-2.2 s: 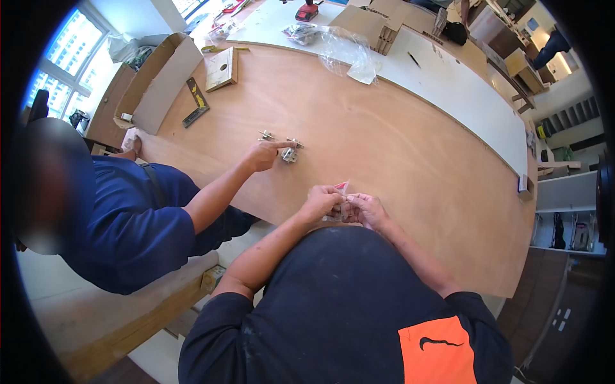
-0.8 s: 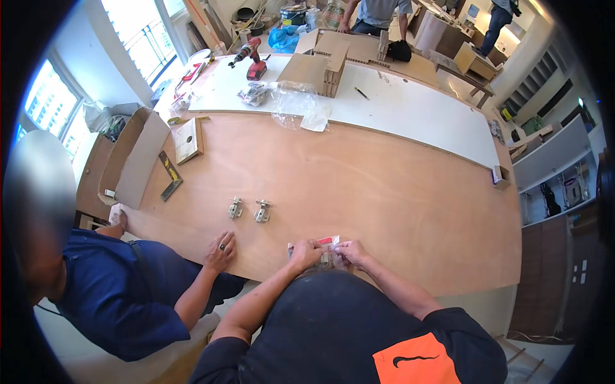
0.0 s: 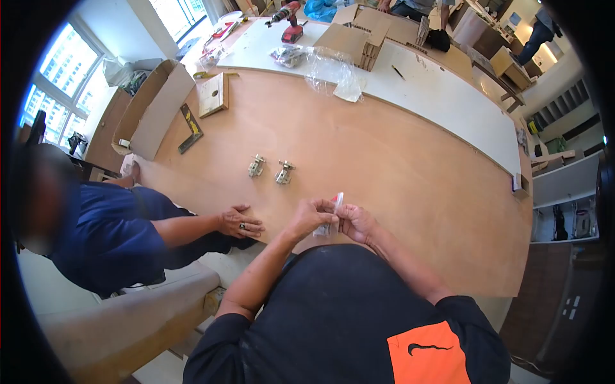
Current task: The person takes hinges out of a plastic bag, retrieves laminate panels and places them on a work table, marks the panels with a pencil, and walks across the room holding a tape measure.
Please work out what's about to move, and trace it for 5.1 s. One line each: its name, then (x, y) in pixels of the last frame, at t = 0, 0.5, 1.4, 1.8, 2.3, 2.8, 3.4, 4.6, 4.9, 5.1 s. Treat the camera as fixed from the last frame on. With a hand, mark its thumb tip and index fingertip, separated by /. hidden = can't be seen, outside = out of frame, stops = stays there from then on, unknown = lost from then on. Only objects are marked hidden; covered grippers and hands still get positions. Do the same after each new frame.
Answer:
clear plastic bag of hinges with red stripe: (332, 215) (327, 216) (330, 216) (333, 215) (332, 216) (334, 218) (341, 225) (333, 219) stops
left hand: (337, 216)/(336, 211) (329, 214)/(328, 216) (332, 215)/(335, 217) (332, 212)/(336, 215) (330, 211)/(334, 214) (334, 214)/(337, 217) (328, 224)/(330, 218) (329, 216)/(324, 211) stops
right hand: (338, 203)/(328, 209) (337, 208)/(330, 210) (337, 209)/(336, 212) (340, 210)/(339, 212) (339, 209)/(338, 212) (338, 212)/(341, 214) (348, 223)/(349, 224) (336, 212)/(333, 212) stops

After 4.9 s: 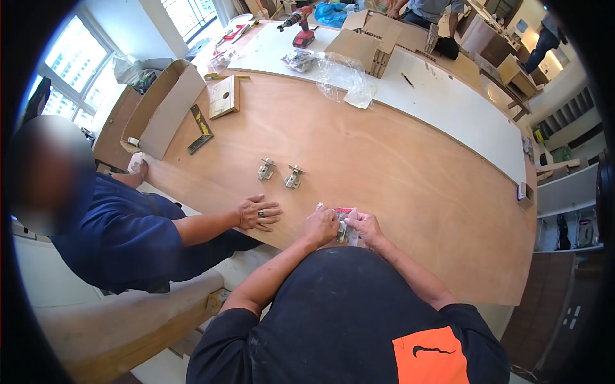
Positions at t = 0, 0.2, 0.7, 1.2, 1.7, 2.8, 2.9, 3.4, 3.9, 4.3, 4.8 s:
clear plastic bag of hinges with red stripe: (344, 226) (344, 225) (341, 228) (338, 225) (359, 186) (344, 148) stops
metal cabinet hinge: (293, 177) (293, 177) (293, 177) (293, 177) (291, 184) (341, 229) (341, 228) (344, 225) (343, 212) stops
left hand: (337, 219)/(333, 219) (335, 217)/(332, 219) (322, 222)/(320, 223) (297, 193)/(288, 175) (296, 198)/(296, 188) (333, 220)/(336, 222) (332, 220)/(336, 221) (346, 219)/(346, 220) (334, 203)/(340, 206) (341, 215)/(340, 202) (343, 221)/(339, 205)
right hand: (345, 219)/(343, 218) (346, 221)/(344, 220) (350, 225)/(348, 225) (354, 214)/(350, 215) (371, 176)/(365, 174) (350, 220)/(346, 210) (349, 219)/(345, 211) (349, 214)/(346, 211) (353, 207)/(346, 205) (356, 202)/(347, 204) (357, 201)/(348, 207)

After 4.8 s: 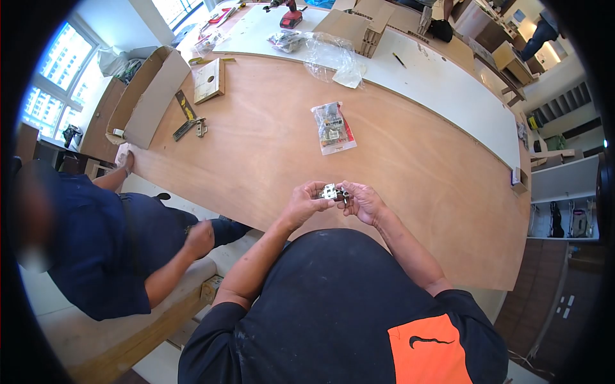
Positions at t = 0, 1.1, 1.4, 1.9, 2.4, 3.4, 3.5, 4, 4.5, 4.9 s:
metal cabinet hinge: (333, 193) (330, 203) (330, 202) (319, 124) (281, 123) hidden hidden hidden hidden hidden
left hand: (332, 203)/(328, 187) (331, 214)/(329, 197) (330, 213)/(326, 199) (300, 200)/(290, 191) (274, 270)/(269, 269) (269, 374)/(272, 374) (271, 369)/(274, 369) outside outside outside
right hand: (347, 182)/(338, 188) (337, 199)/(334, 197) (337, 197)/(333, 200) (339, 147)/(344, 143) (332, 210)/(339, 188) (248, 276)/(243, 255) (236, 275)/(229, 259) (200, 341)/(203, 337) (205, 362)/(209, 353) (206, 363)/(210, 359)

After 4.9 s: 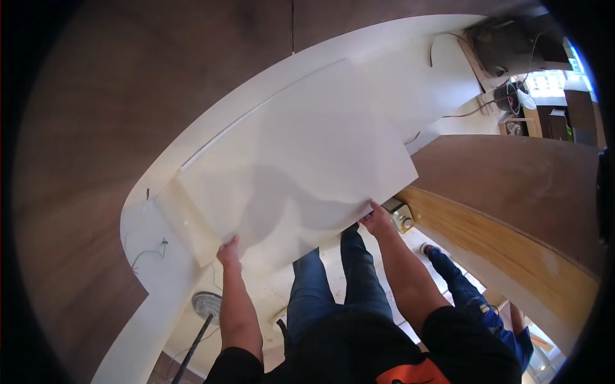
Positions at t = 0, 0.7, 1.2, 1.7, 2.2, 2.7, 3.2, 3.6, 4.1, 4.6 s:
white rectangular panel: (298, 163) (301, 160) (308, 164) (320, 171) (322, 179) (322, 203) (400, 232) (444, 318) outside outside
cream laminate sheet with gray back: (298, 168) (302, 177) (318, 178) (329, 186) (329, 195) (326, 217) (384, 246) (429, 325) outside outside
left hand: (236, 235)/(233, 238) (241, 164)/(223, 143) (255, 166)/(236, 155) (256, 161)/(242, 167) (260, 159)/(251, 171) (244, 241)/(213, 257) outside outside outside outside
right hand: (371, 199)/(366, 199) (372, 209)/(367, 211) (371, 216)/(362, 216) (389, 223)/(377, 224) (393, 219)/(379, 221) (393, 245)/(373, 242) (417, 323)/(398, 300) (401, 378)/(399, 358) outside outside

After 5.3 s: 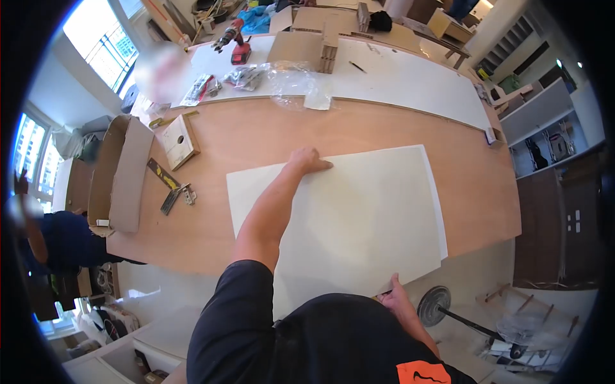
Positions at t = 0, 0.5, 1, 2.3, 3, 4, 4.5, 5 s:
white rectangular panel: (346, 223) (338, 218) (331, 205) (324, 221) (336, 214) stops
cream laminate sheet with gray back: (341, 223) (335, 219) (331, 210) (397, 201) (411, 198) (398, 187) (413, 188) (417, 191)
left hand: (330, 167)/(314, 163) (261, 215)/(234, 210) (259, 266)/(246, 269) (347, 256)/(342, 259) (356, 253)/(353, 257) (341, 248)/(349, 244) (343, 241)/(351, 235) (341, 250)/(348, 242)
right hand: (396, 273)/(385, 276) (432, 251)/(446, 253) (428, 219)/(438, 218) (418, 247)/(424, 238) (426, 247)/(415, 258) (440, 225)/(433, 223) (444, 225)/(465, 211) (357, 267)/(361, 223)

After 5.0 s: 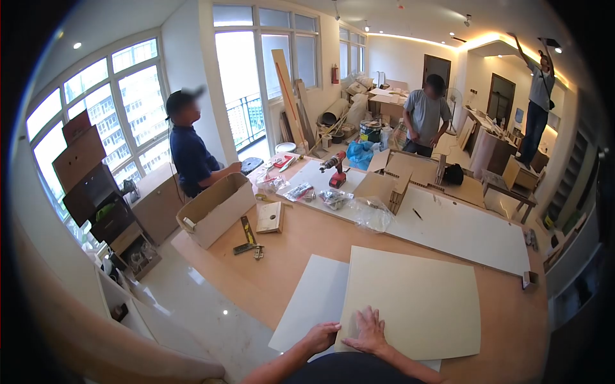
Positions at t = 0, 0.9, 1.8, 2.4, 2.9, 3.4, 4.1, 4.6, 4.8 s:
cream laminate sheet with gray back: (413, 302) (412, 303) (429, 302) (456, 297) (456, 283) (498, 267) (502, 250) (473, 277) (442, 286)
cream laminate sheet: hidden hidden hidden (380, 319) (381, 321) (392, 318) (393, 316) (367, 314) (345, 314)
left hand: (338, 326)/(347, 324) (337, 326)/(344, 319) (339, 329)/(342, 325) (362, 327)/(360, 329) (346, 325)/(346, 325) (323, 325)/(323, 326) (320, 324)/(319, 323) (333, 320)/(332, 320) (316, 313)/(308, 309)
right hand: (342, 341)/(362, 314) (338, 350)/(339, 321) (366, 339)/(371, 333) (420, 328)/(421, 321) (431, 327)/(437, 320) (553, 294)/(559, 286) (535, 255)/(536, 246) (429, 289)/(435, 273) (385, 307)/(388, 290)

